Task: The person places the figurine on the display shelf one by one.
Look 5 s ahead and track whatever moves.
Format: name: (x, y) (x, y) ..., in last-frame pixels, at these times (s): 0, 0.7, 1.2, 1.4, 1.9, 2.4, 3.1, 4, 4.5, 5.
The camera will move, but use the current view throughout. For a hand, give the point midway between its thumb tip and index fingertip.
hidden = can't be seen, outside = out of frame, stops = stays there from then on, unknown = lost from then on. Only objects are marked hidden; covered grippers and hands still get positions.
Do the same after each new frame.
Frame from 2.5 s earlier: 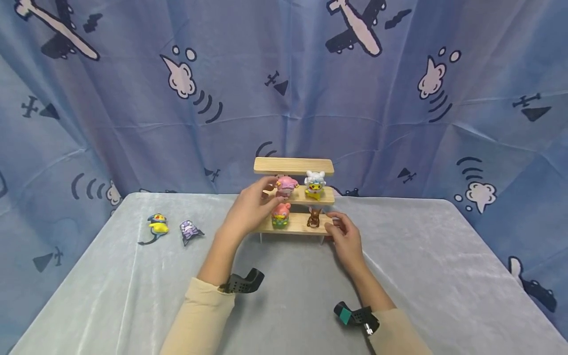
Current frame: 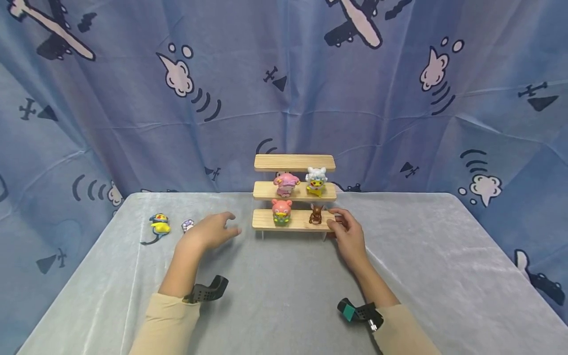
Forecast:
purple and black Kuromi figurine: (188, 226) (188, 226) (188, 226) (188, 226) (188, 226) (188, 226) hidden hidden (196, 234) (200, 232)
left hand: (248, 223) (249, 227) (249, 233) (249, 234) (249, 234) (249, 233) (227, 219) (214, 220) (210, 223) (217, 226)

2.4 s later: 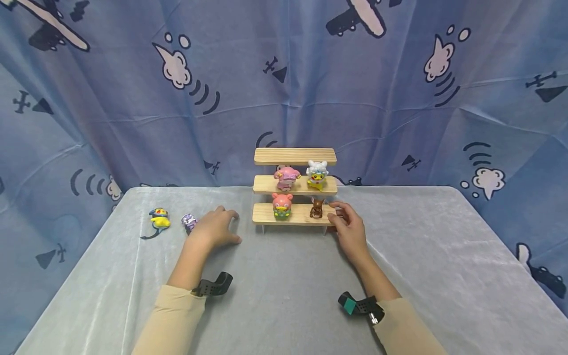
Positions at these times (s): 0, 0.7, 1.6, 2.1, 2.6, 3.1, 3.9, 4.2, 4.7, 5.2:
purple and black Kuromi figurine: (189, 222) hidden hidden (197, 228) (201, 226) (203, 226) (211, 225) stops
left hand: (249, 228) (228, 214) (215, 214) (210, 217) (217, 220) (221, 216) (228, 217) stops

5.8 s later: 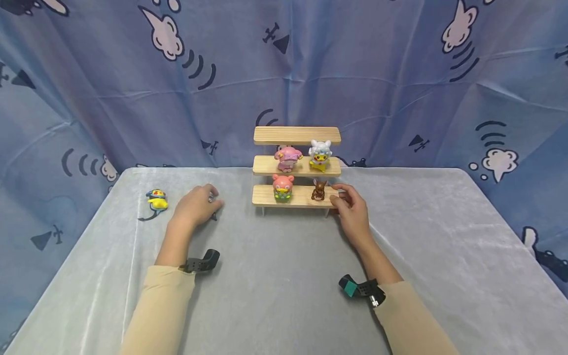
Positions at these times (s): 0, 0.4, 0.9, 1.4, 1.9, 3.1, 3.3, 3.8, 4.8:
purple and black Kuromi figurine: (213, 207) (213, 206) (209, 206) (205, 209) (206, 209) (220, 190) (229, 181) (257, 130) (314, 114)
left hand: (229, 198) (230, 197) (227, 198) (218, 198) (219, 203) (236, 182) (245, 172) (275, 128) (332, 110)

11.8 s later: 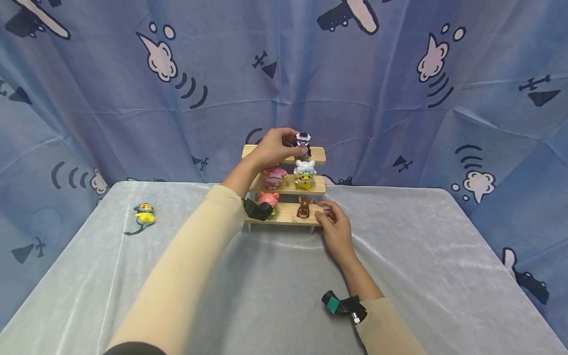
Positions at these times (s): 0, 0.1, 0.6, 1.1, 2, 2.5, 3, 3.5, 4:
purple and black Kuromi figurine: (303, 144) (303, 145) (302, 143) (298, 139) (288, 135) (293, 140) (298, 143) stops
left hand: (312, 144) (312, 144) (311, 144) (309, 138) (299, 134) (307, 137) (314, 140) (282, 138) (226, 161)

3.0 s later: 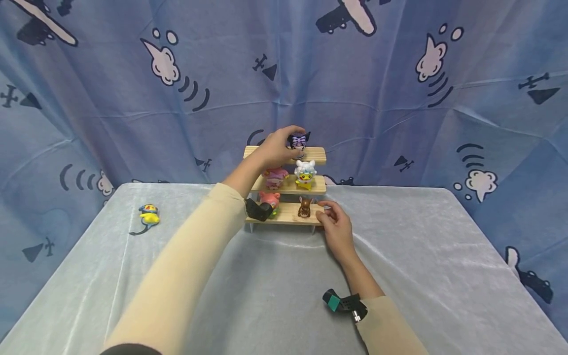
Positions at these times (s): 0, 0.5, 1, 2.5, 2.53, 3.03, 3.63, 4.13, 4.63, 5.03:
yellow and blue figurine with dark tail: (149, 215) (149, 215) (149, 215) (156, 208) (158, 207) (179, 215) (190, 211) (188, 209) (180, 217) (175, 204)
left hand: (314, 141) (282, 138) (228, 162) (172, 205) (173, 204) (190, 198) (202, 199) (211, 208) (199, 215) (200, 201)

